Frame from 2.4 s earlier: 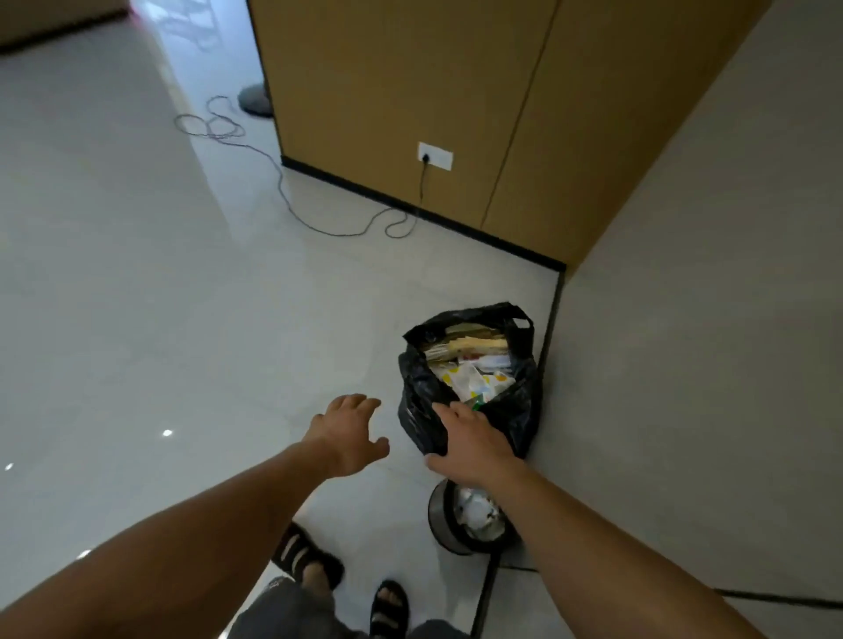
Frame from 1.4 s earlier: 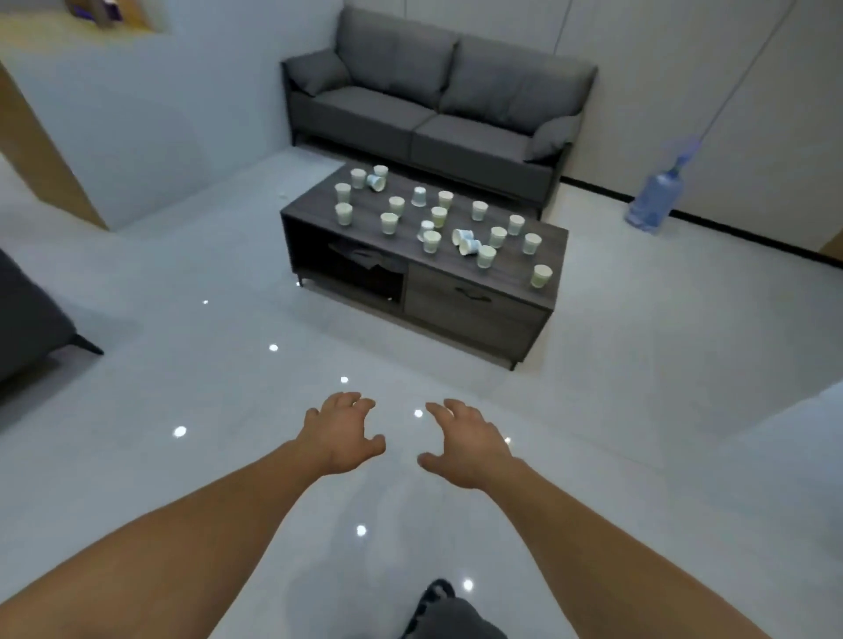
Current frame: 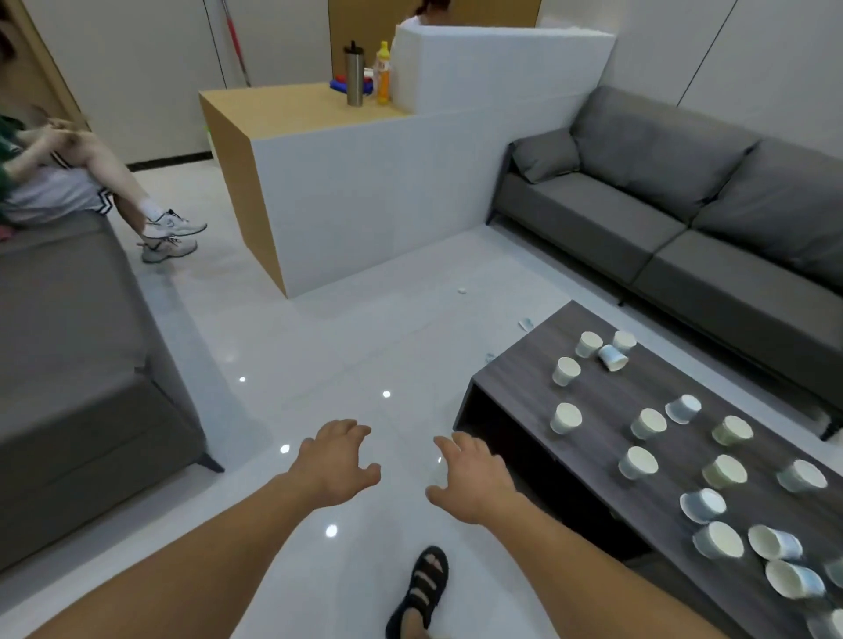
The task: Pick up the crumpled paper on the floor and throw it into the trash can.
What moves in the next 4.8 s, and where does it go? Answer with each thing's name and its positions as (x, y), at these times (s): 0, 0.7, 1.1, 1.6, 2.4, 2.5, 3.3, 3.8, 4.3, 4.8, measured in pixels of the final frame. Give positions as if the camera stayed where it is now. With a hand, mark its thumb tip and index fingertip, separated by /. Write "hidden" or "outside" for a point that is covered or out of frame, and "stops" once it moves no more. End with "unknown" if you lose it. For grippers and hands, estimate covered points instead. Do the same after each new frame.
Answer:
crumpled blue-white paper: (490, 357) (490, 357) (490, 357) (490, 357) (490, 357) (490, 357) (494, 307) (465, 270) (458, 272) (498, 240)
small white paper wad: (461, 290) (461, 290) (461, 290) (461, 290) (461, 290) (461, 290) (461, 290) (463, 287) (465, 284) (499, 244)
left hand: (379, 463)/(365, 424) (395, 266)/(388, 253) (422, 217)/(423, 211) (474, 190)/(475, 188) (494, 249)/(502, 253) (496, 268)/(504, 273) (497, 298)/(501, 303) (464, 270)/(467, 271) (460, 273)/(461, 273) (501, 241)/(500, 243)
right hand: (426, 489)/(438, 434) (426, 280)/(434, 261) (442, 237)/(455, 228) (491, 215)/(505, 211) (493, 275)/(509, 282) (493, 297)/(510, 303) (485, 304)/(501, 306) (455, 271)/(469, 269) (464, 282)/(468, 281) (492, 241)/(501, 241)

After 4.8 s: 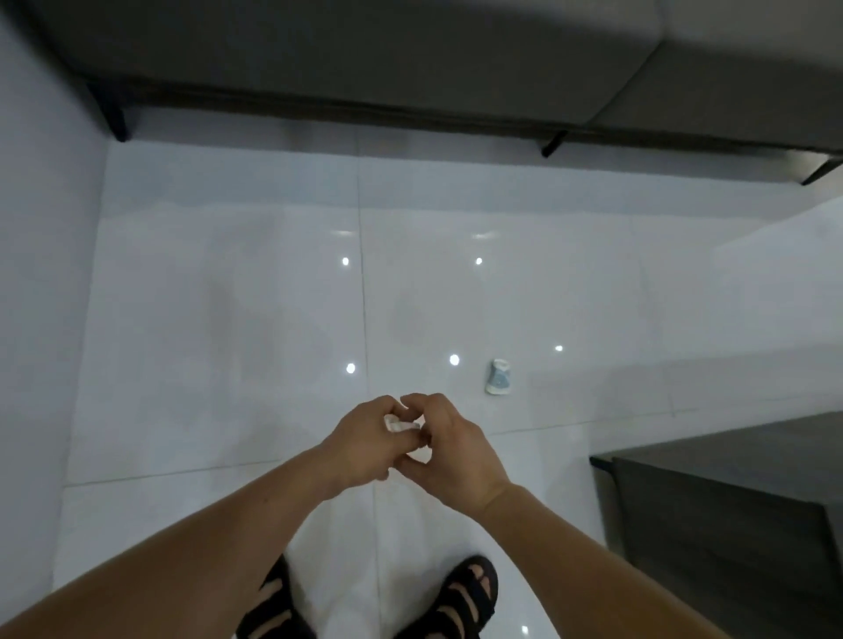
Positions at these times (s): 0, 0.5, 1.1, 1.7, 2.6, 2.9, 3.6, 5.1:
crumpled blue-white paper: (394, 423) (462, 364) (467, 346) outside hidden hidden hidden hidden
small white paper wad: (411, 426) (453, 370) (461, 349) (676, 632) hidden hidden hidden hidden
flattened blue paper cup: (498, 377) (498, 377) (502, 369) outside hidden hidden hidden hidden
left hand: (421, 434)/(413, 428) (464, 374)/(458, 366) (462, 349)/(468, 349) outside unknown
right hand: (390, 459)/(398, 406) (507, 396)/(522, 352) (497, 393)/(499, 364) outside unknown

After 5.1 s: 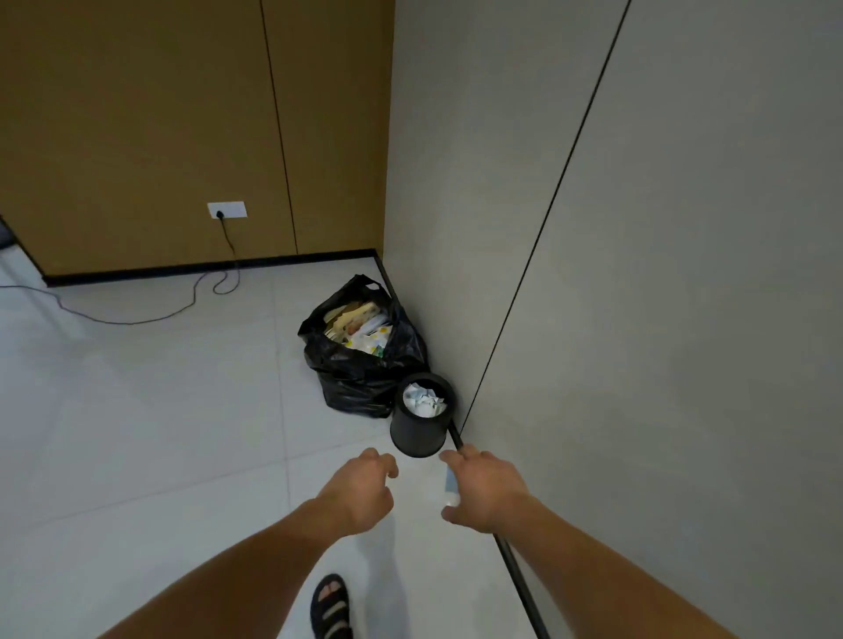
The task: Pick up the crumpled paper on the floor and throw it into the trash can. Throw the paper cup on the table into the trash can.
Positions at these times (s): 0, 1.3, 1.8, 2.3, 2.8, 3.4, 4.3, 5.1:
flattened blue paper cup: (450, 482) (432, 385) hidden hidden hidden hidden hidden hidden
left hand: (386, 485)/(395, 467) (431, 387)/(425, 375) (400, 333)/(391, 323) (351, 289)/(332, 283) (218, 420)/(166, 433) outside unknown
right hand: (441, 511)/(442, 454) (425, 396)/(435, 379) (415, 342)/(425, 328) (366, 300)/(361, 280) (254, 394)/(214, 368) outside unknown

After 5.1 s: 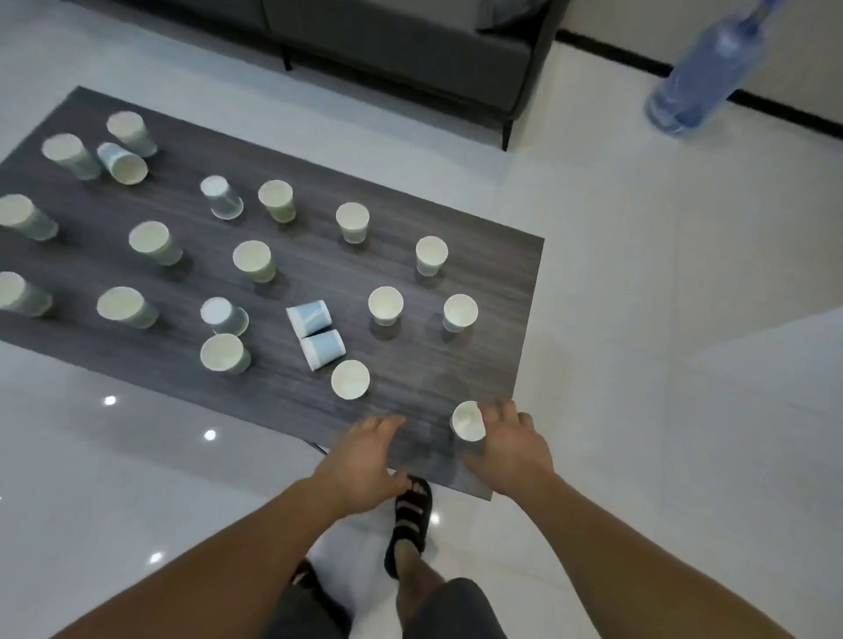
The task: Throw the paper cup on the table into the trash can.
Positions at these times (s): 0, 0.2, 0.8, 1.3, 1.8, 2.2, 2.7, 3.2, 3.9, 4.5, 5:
paper cup: (468, 422) (462, 422) (353, 446) (254, 496) (198, 440) (264, 451) outside hidden hidden hidden outside
paper cup: (350, 379) (350, 379) (350, 379) (342, 405) (302, 417) (368, 526) outside hidden hidden hidden outside
left hand: (409, 469)/(401, 411) (417, 453)/(410, 404) (355, 473)/(348, 431) (267, 515)/(222, 467) (215, 478)/(171, 414) (243, 521)/(252, 403) outside unknown
right hand: (469, 449)/(479, 402) (455, 442)/(464, 393) (334, 459)/(336, 408) (335, 418)/(334, 381) (294, 438)/(294, 377) (339, 561)/(383, 481) outside unknown

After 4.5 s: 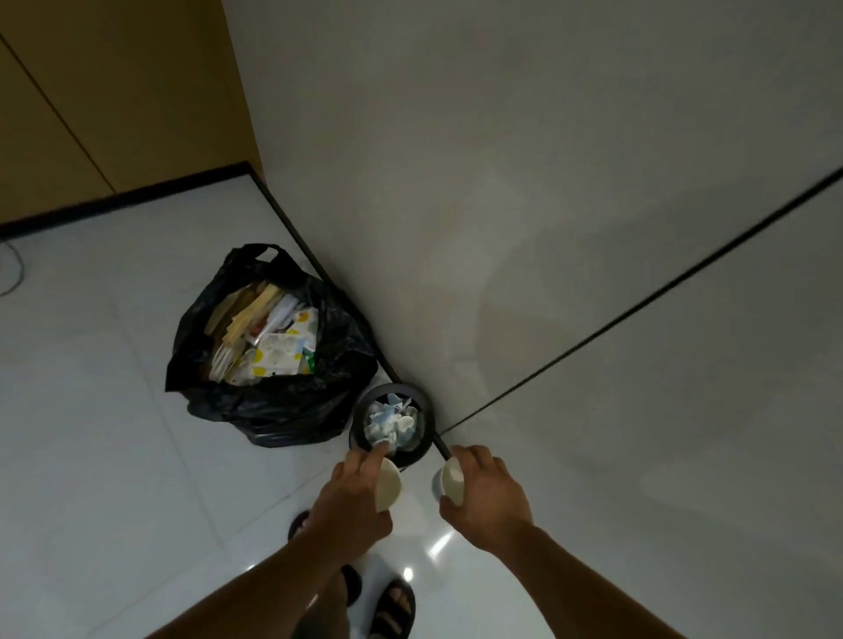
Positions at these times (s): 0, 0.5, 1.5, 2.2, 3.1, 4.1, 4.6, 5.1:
paper cup: (386, 485) (397, 426) (388, 438) (378, 438) stops
paper cup: (449, 482) (413, 427) (402, 438) stops
left hand: (391, 515)/(388, 441) (401, 441)/(392, 411) (394, 447)/(382, 421) (366, 431)/(337, 389) outside unknown
right hand: (437, 499)/(451, 444) (406, 437)/(415, 409) (398, 451)/(406, 418) (389, 423)/(394, 378) outside unknown

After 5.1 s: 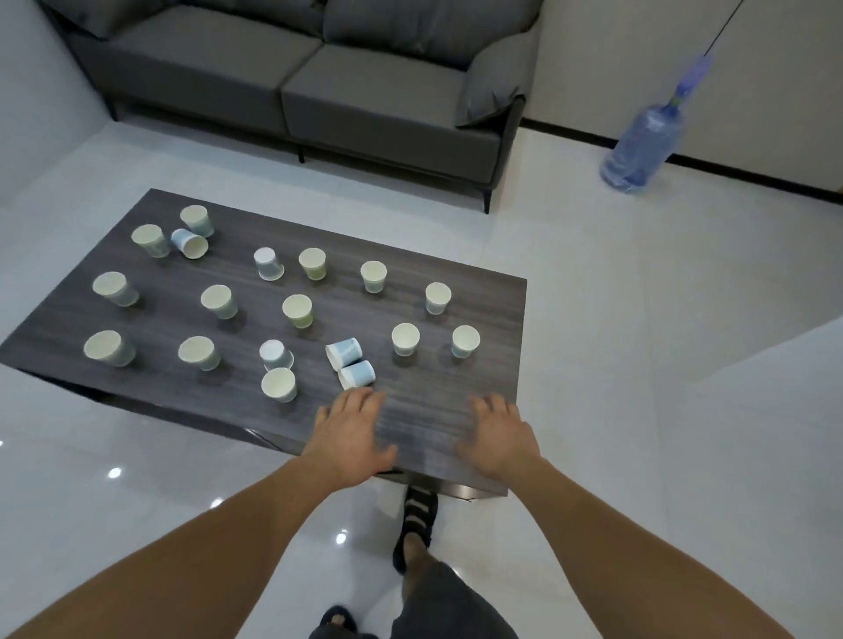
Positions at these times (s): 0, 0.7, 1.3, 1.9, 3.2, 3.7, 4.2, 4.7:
paper cup: (465, 341) (459, 341) (383, 375) (337, 386) outside hidden hidden hidden
paper cup: (404, 339) (404, 339) (404, 339) (389, 362) outside hidden hidden hidden
left hand: (396, 443)/(383, 389) (424, 376)/(410, 344) (391, 387)/(383, 363) (346, 398)/(327, 366) outside unknown
right hand: (453, 439)/(471, 396) (457, 351)/(461, 325) (380, 365)/(383, 347) (387, 368)/(385, 345) outside unknown

